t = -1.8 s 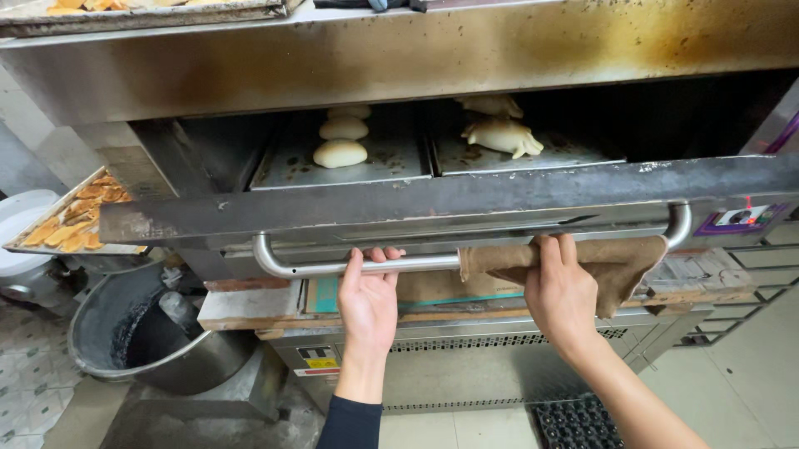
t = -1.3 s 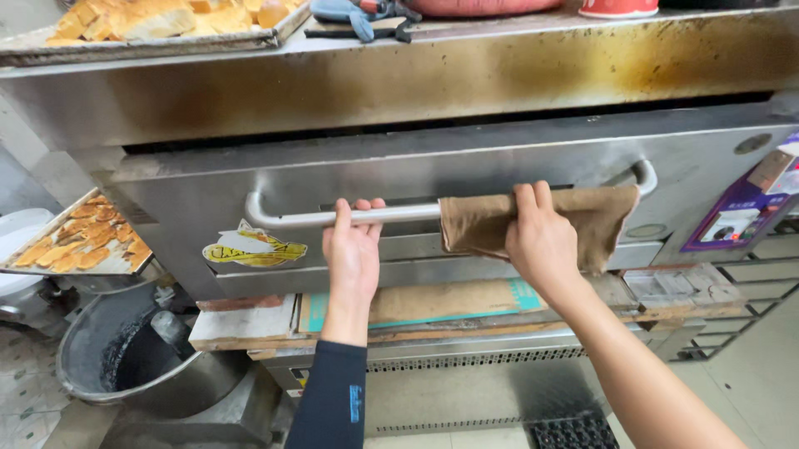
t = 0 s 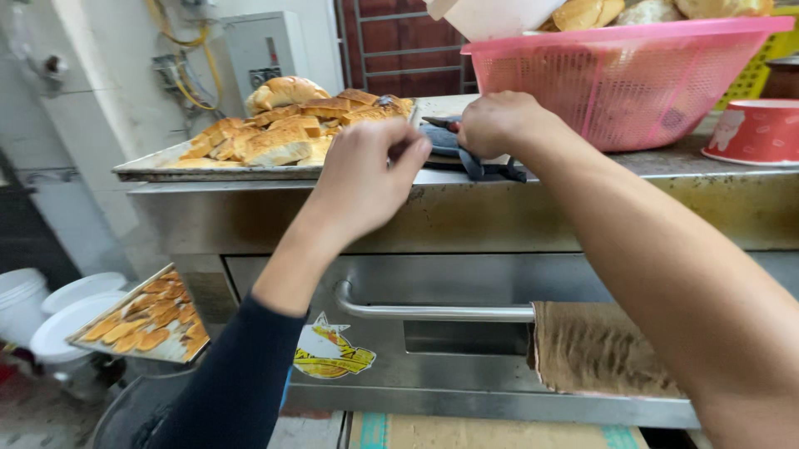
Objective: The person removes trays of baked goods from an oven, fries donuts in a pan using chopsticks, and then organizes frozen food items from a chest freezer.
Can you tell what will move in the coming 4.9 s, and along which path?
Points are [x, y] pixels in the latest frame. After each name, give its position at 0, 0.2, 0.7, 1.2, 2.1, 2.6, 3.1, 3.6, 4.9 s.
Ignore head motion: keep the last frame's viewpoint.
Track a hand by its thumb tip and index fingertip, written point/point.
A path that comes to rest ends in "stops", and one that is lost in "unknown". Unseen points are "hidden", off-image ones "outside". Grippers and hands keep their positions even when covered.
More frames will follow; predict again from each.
stainless steel oven door: [524, 331] [524, 331] [524, 331] [524, 331] [500, 328] [543, 394] [533, 414] [534, 427] [583, 427]
blue pot holder: [447, 142] [465, 139] [448, 80] [423, 393] [444, 292] [455, 441] outside outside [214, 443]
black pliers with red-trimmed handles: [452, 125] [476, 104] [626, 141] [714, 359] outside outside outside outside [438, 351]
left hand: [423, 152]/[421, 149] [444, 147]/[460, 118] [429, 72]/[435, 36] [412, 436]/[407, 408] [432, 318]/[438, 296] outside outside outside outside
right hand: [454, 132]/[479, 138] [488, 99]/[516, 104] [678, 142]/[628, 167] [735, 376]/[711, 415] outside outside outside outside [428, 334]/[442, 352]

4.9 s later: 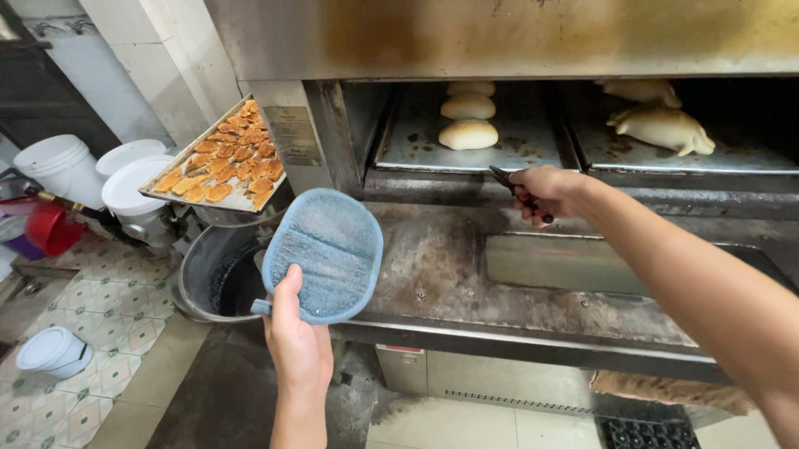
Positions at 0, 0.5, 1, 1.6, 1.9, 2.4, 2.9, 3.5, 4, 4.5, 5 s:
blue pot holder: [323, 256] [362, 336] outside [577, 404] outside outside outside [351, 369] outside outside outside
black pliers with red-trimmed handles: [521, 192] [588, 289] outside outside [730, 274] [721, 305] outside outside outside outside outside
baking tray with four oval rolls: [472, 122] [480, 160] [512, 268] [482, 242] [464, 255] [441, 311] [507, 371] [674, 367] [640, 333] [600, 289] [612, 293]
left hand: [290, 273]/[302, 248] [346, 361]/[340, 335] outside/[506, 427] [595, 417]/[569, 404] outside/[555, 433] outside outside [341, 375]/[347, 379] outside outside outside
right hand: [511, 177]/[527, 192] [568, 267]/[598, 298] outside outside [716, 252]/[747, 279] [690, 292]/[741, 318] outside outside outside outside outside

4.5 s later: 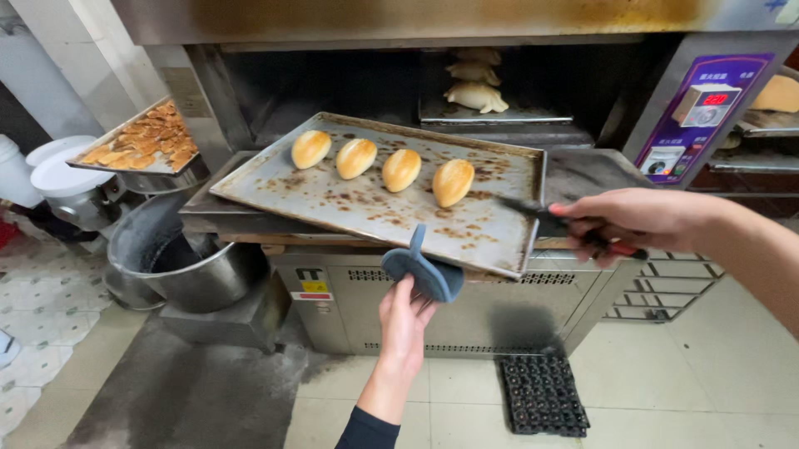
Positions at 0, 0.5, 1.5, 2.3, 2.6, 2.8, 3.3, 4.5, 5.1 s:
blue pot holder: [423, 271] [448, 254] [174, 284] [186, 172] [256, 121] [284, 112] [290, 96] [421, 103] [443, 138]
black pliers with red-trimmed handles: [568, 224] [600, 205] [469, 346] [346, 185] [357, 145] [365, 135] [364, 127] [519, 129] [541, 144]
baking tray with four oval rolls: [393, 185] [399, 187] [354, 206] [336, 118] [348, 100] [350, 93] [350, 85] [357, 89] [357, 89]
left hand: [407, 278]/[422, 273] [454, 260]/[457, 256] [168, 287]/[172, 295] [181, 180]/[179, 172] [254, 126]/[248, 120] [279, 116]/[272, 107] [284, 99]/[280, 92] [417, 106]/[414, 101] [439, 142]/[434, 134]
right hand: [558, 207]/[581, 240] [588, 193]/[612, 214] [474, 341]/[485, 367] [341, 172]/[354, 181] [352, 138]/[363, 144] [355, 126]/[366, 130] [354, 120]/[359, 122] [513, 120]/[522, 129] [532, 136]/[544, 145]

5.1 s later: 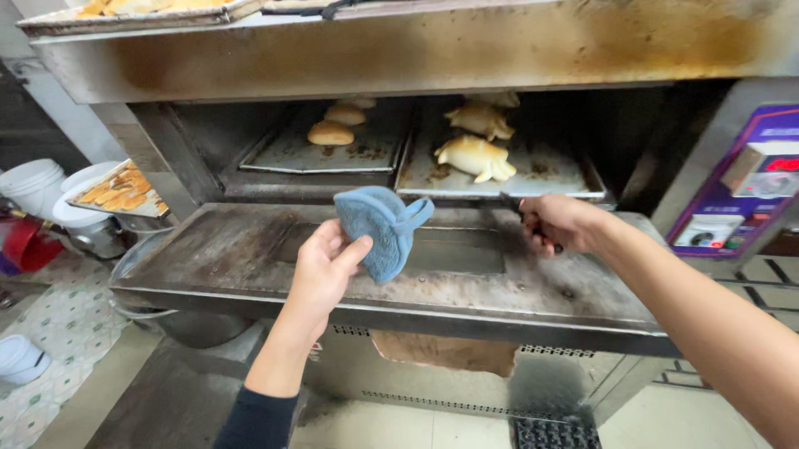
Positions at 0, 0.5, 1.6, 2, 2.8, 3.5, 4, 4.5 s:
blue pot holder: [376, 232] [395, 400] outside outside outside [470, 352] [450, 393] outside
black pliers with red-trimmed handles: [529, 220] [565, 408] [741, 337] [697, 333] outside [710, 339] [720, 309] outside
baking tray with three crab-shaped breads: [493, 147] [485, 231] [472, 276] [452, 295] [430, 302] [408, 270] [434, 297] [493, 366]
left hand: [367, 240]/[367, 224] [375, 417]/[384, 388] outside/[509, 442] outside outside [492, 360]/[464, 356] [472, 392]/[451, 384] outside
right hand: [520, 206]/[533, 222] [554, 393]/[584, 422] [717, 313]/[767, 348] [669, 316]/[717, 343] outside [707, 331]/[724, 369] [695, 296]/[739, 325] outside

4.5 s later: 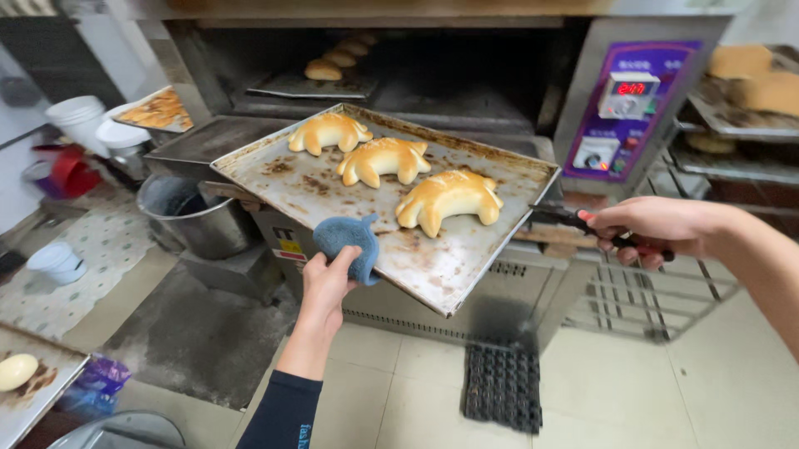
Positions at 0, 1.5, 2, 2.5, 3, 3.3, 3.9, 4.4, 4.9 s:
stainless steel oven door: [350, 162] [350, 162] [350, 162] [350, 162] [350, 162] [350, 162] [359, 154] [347, 90] [357, 82]
blue pot holder: [347, 247] [267, 140] [332, 81] [351, 81] [186, 83] [213, 207] [303, 202] [297, 80] [304, 58]
black pliers with red-trimmed handles: [593, 227] [452, 188] [466, 114] [463, 100] [368, 84] [294, 93] [332, 100] [348, 23] [374, 5]
baking tray with three crab-shaped breads: [387, 193] [410, 115] [437, 71] [437, 64] [430, 67] [430, 67] [430, 67] hidden hidden
left hand: [357, 248]/[355, 247] [264, 144]/[267, 131] [329, 84]/[331, 80] [346, 80]/[349, 77] [194, 95]/[171, 75] [219, 208]/[204, 198] [285, 184]/[301, 172] [269, 79]/[284, 64] [288, 59]/[296, 48]
right hand: [583, 219]/[611, 243] [453, 174]/[460, 186] [465, 104]/[471, 108] [465, 91]/[470, 96] [364, 83]/[377, 108] [295, 106]/[303, 122] [326, 117]/[335, 133] [345, 38]/[366, 51] [374, 20]/[386, 39]

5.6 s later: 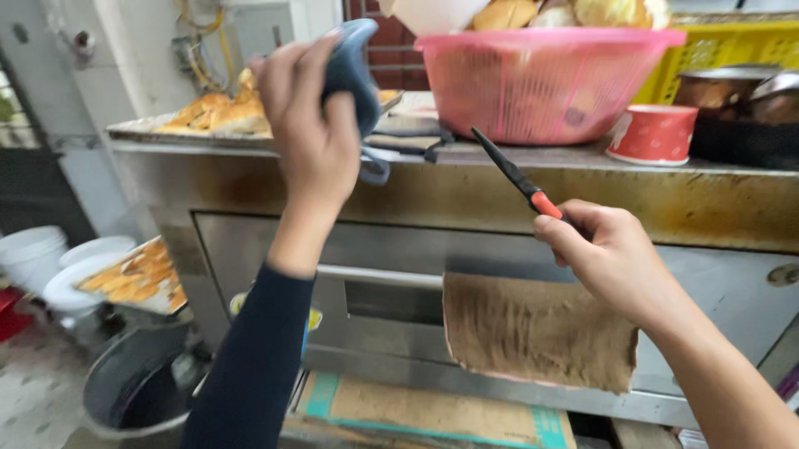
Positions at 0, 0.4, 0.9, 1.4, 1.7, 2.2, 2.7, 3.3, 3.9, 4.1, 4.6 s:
blue pot holder: [350, 81] [405, 123] [376, 119] hidden hidden hidden hidden hidden hidden hidden hidden
black pliers with red-trimmed handles: [537, 200] [485, 142] [381, 110] hidden hidden hidden hidden hidden hidden hidden hidden
left hand: [331, 96]/[332, 45] [381, 101]/[387, 105] [269, 134]/[288, 113] outside/[705, 381] unknown
right hand: [540, 224]/[545, 243] [482, 161]/[509, 174] [380, 110]/[389, 114] [632, 382]/[598, 359] unknown

